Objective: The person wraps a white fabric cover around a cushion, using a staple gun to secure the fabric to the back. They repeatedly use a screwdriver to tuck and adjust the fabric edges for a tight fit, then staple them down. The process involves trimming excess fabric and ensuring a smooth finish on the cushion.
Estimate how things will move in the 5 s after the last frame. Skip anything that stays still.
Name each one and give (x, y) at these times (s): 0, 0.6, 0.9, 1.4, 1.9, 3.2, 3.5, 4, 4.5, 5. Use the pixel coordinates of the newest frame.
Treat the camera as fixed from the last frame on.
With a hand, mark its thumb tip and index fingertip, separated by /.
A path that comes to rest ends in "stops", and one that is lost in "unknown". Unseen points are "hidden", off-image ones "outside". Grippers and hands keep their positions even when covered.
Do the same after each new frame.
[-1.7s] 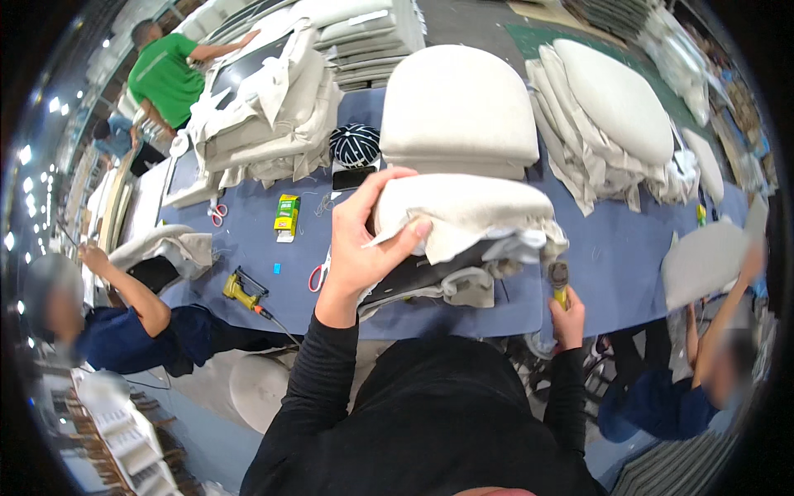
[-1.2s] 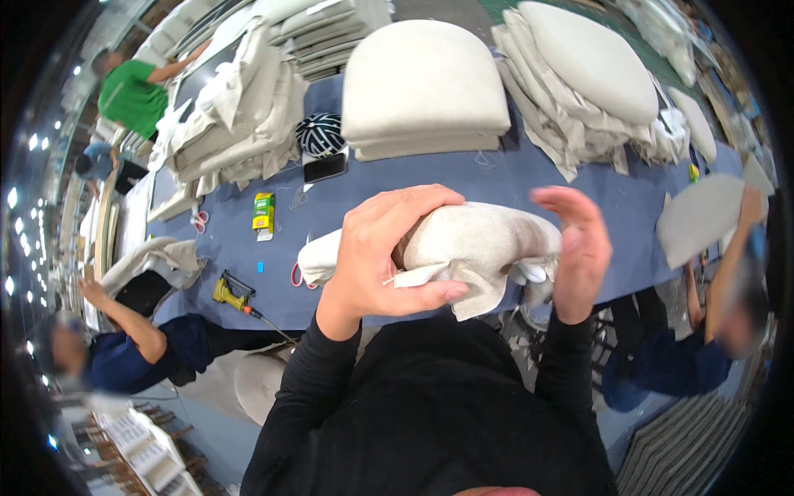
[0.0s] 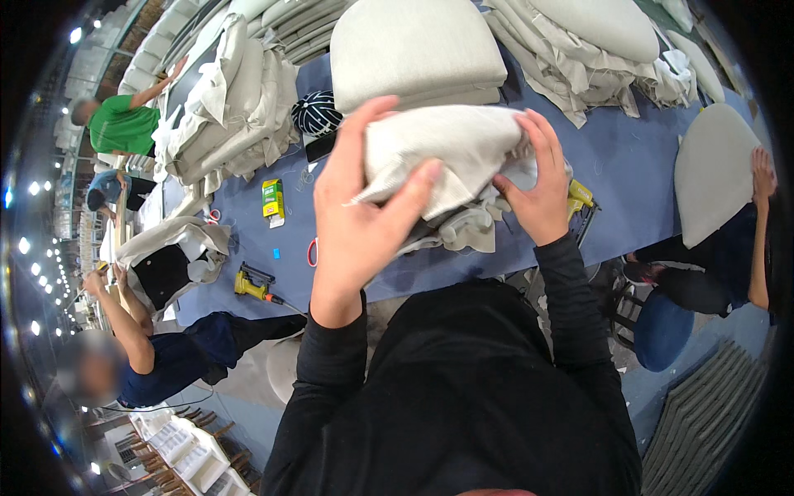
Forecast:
off-white fabric-covered seat cushion: (447, 174) (467, 205) (470, 188) (478, 152) (433, 128) (425, 129) (417, 130) (413, 136) (418, 136) (410, 126)
yellow and black handled screwdriver: (373, 178) (373, 178) (373, 178) (388, 217) (381, 152) (348, 151) (336, 152) (310, 152) (363, 155) (373, 160)
left hand: (429, 168)/(388, 106) (460, 207)/(420, 136) (372, 171)/(353, 157) (401, 224)/(396, 208) (395, 202)/(380, 165) (350, 206)/(360, 187) (351, 204)/(358, 185) (333, 207)/(343, 189) (375, 192)/(372, 178) (390, 197)/(377, 177)
right hand: (489, 174)/(519, 119) (539, 228)/(584, 182) (510, 179)/(558, 106) (552, 71)/(564, 45) (477, 67)/(479, 28) (465, 70)/(470, 36) (461, 66)/(466, 33) (458, 69)/(459, 36) (453, 79)/(456, 40) (446, 78)/(442, 40)

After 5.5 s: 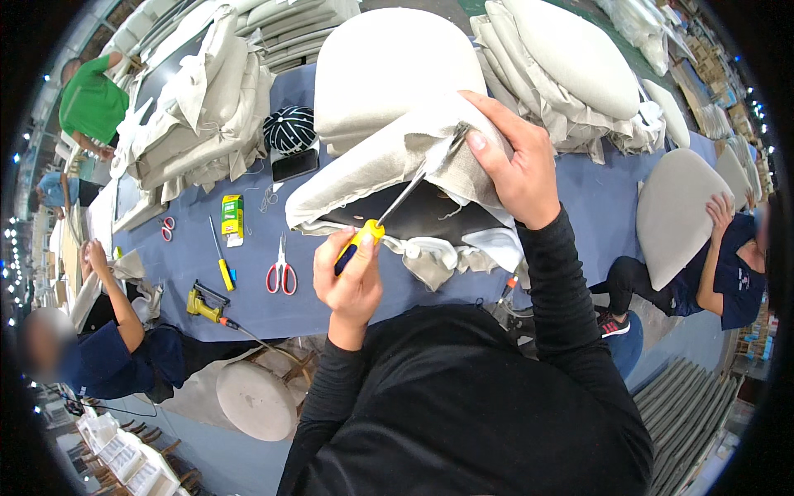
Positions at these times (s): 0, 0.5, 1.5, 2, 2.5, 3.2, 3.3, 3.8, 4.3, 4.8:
off-white fabric-covered seat cushion: (409, 192) (414, 192) (438, 284) (418, 261) (404, 242) (409, 258) (415, 261) (436, 219) (472, 214) (482, 212)
yellow pneumatic staple gun: hidden hidden hidden (514, 265) (514, 265) (539, 245) (538, 246) (540, 245) (520, 310) (524, 311)
yellow and black handled screwdriver: (376, 227) (396, 238) (303, 284) stops
left hand: (372, 242)/(364, 227) (382, 263)/(394, 236) (302, 249)/(300, 225) (399, 317)/(407, 279) (383, 298)/(363, 221) (410, 292)/(375, 231) (415, 301)/(383, 236) (434, 205)/(406, 151) (443, 223)/(443, 163) (447, 229)/(448, 170)
right hand: (467, 136)/(462, 97) (471, 144)/(464, 101) (505, 211)/(469, 194) (476, 288)/(413, 287) (401, 292)/(376, 269) (509, 260)/(520, 242) (518, 266)/(534, 246) (546, 237)/(529, 233) (503, 330)/(465, 295) (510, 327)/(469, 298)

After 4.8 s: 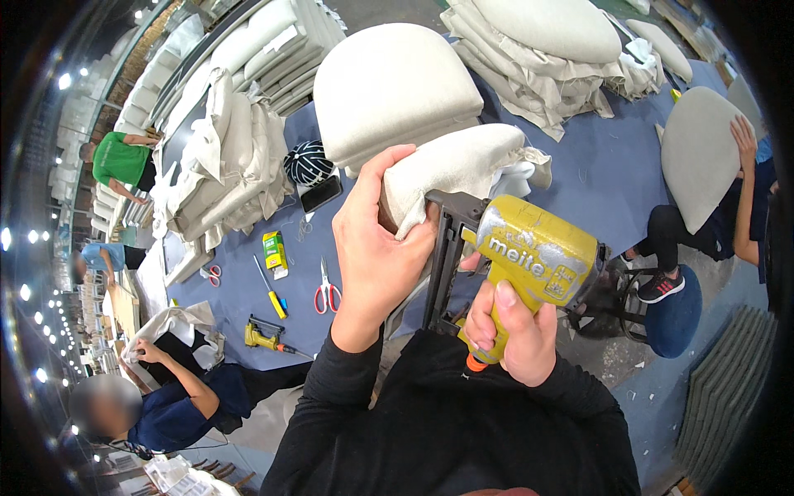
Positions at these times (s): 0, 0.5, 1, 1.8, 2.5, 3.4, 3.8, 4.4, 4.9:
off-white fabric-covered seat cushion: (453, 180) (450, 175) (424, 197) (454, 270) (501, 244) (450, 257) (433, 259) (433, 300) (452, 256)
yellow pneumatic staple gun: (515, 263) (514, 262) (547, 230) (564, 239) (571, 243) (571, 243) (571, 243) (571, 243) hidden
yellow and black handled screwdriver: (349, 299) (349, 299) (349, 299) (349, 299) (349, 299) (349, 299) (357, 297) (346, 325) (371, 282)
left hand: (427, 204)/(408, 151) (426, 206)/(408, 152) (398, 204)/(370, 160) (477, 340)/(489, 242) (383, 263)/(410, 256) (367, 277)/(357, 273) (365, 305)/(356, 301) (356, 317)/(361, 317) (381, 294)/(369, 287)
right hand: (498, 280)/(464, 264) (492, 280)/(459, 265) (532, 237)/(510, 229) (528, 192)/(488, 186) (619, 141)/(604, 133) (519, 252)/(549, 140) (491, 271)/(529, 167) (457, 355)/(454, 302) (480, 302)/(507, 207)

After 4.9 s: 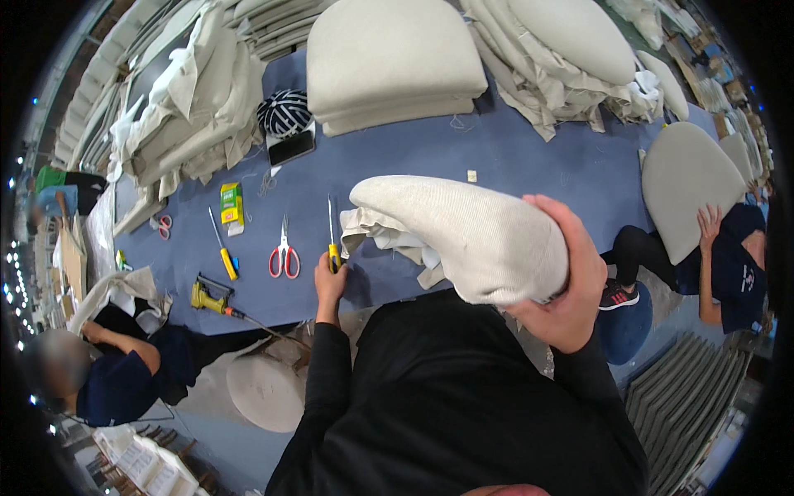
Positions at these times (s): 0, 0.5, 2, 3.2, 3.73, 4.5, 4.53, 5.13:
off-white fabric-covered seat cushion: (469, 242) (461, 222) (472, 173) (449, 179) (433, 206) (465, 302) stops
white stuffing wad: hidden hidden hidden hidden (331, 209) (450, 232) (461, 253) (486, 210)
left hand: (342, 262)/(330, 253) (478, 255)/(481, 184) (396, 199)/(377, 180) (377, 186)/(360, 190) (353, 210)/(352, 202) (443, 242)/(436, 199) (459, 247)/(452, 198) (344, 252)/(330, 244)
right hand: (490, 294)/(538, 203) (530, 200)/(514, 161) (544, 56)/(548, 62) (421, 109)/(469, 67) (437, 194)/(473, 131) (501, 303)/(510, 188) (505, 307)/(506, 195) (466, 223)/(474, 173)

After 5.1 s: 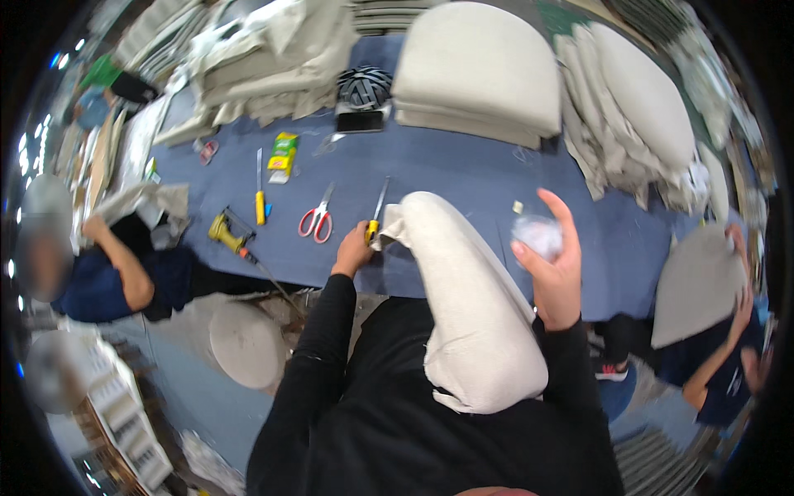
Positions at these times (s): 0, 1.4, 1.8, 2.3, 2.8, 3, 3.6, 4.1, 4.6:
off-white fabric-covered seat cushion: (471, 310) (471, 310) (523, 265) (559, 245) (546, 250) (553, 250) (562, 251) (550, 250) (553, 251)
yellow and black handled screwdriver: (373, 223) (506, 156) (587, 149) (507, 140) (559, 203) (499, 179) (482, 182) (518, 198) (506, 189)
white stuffing wad: (536, 236) (529, 182) (526, 176) (522, 170) (553, 249) (508, 220) (500, 192) (557, 230) (556, 209)
left hand: (377, 236)/(366, 223) (527, 187)/(526, 184) (581, 160)/(577, 152) (516, 163)/(521, 162) (570, 228)/(562, 223) (520, 205)/(513, 202) (503, 199)/(499, 183) (545, 232)/(553, 219) (556, 225)/(546, 187)
right hand: (516, 241)/(535, 200) (610, 216)/(611, 206) (541, 335)/(567, 281) (624, 253)/(648, 233) (579, 268)/(613, 239) (600, 272)/(621, 254) (644, 241)/(652, 239) (629, 224)/(637, 219) (621, 245)/(632, 231)

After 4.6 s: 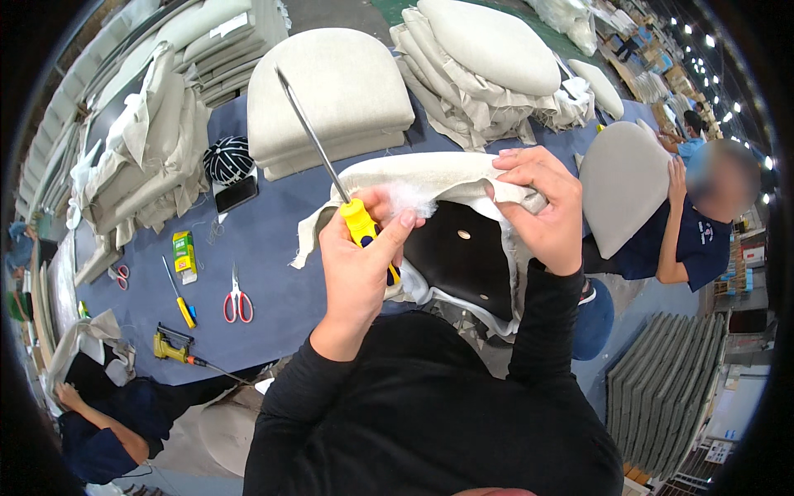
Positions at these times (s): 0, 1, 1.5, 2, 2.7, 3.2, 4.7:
off-white fabric-covered seat cushion: (440, 236) (449, 226) (449, 226) (447, 225) (446, 220) (439, 224) (422, 310)
yellow and black handled screwdriver: (351, 208) (425, 248) (426, 249) (425, 233) (424, 245) (414, 235) (383, 343)
white stuffing wad: (409, 201) (492, 206) (499, 205) hidden hidden hidden hidden
left hand: (415, 216)/(392, 185) (426, 255)/(422, 254) (427, 254)/(422, 254) (426, 237)/(423, 236) (424, 251)/(418, 247) (416, 242)/(410, 240) (378, 346)/(375, 334)
right hand: (497, 197)/(501, 178) (510, 191)/(517, 174) (515, 177)/(513, 168) (512, 196)/(508, 182) (523, 171)/(513, 161) (512, 185)/(503, 174) (479, 349)/(450, 263)

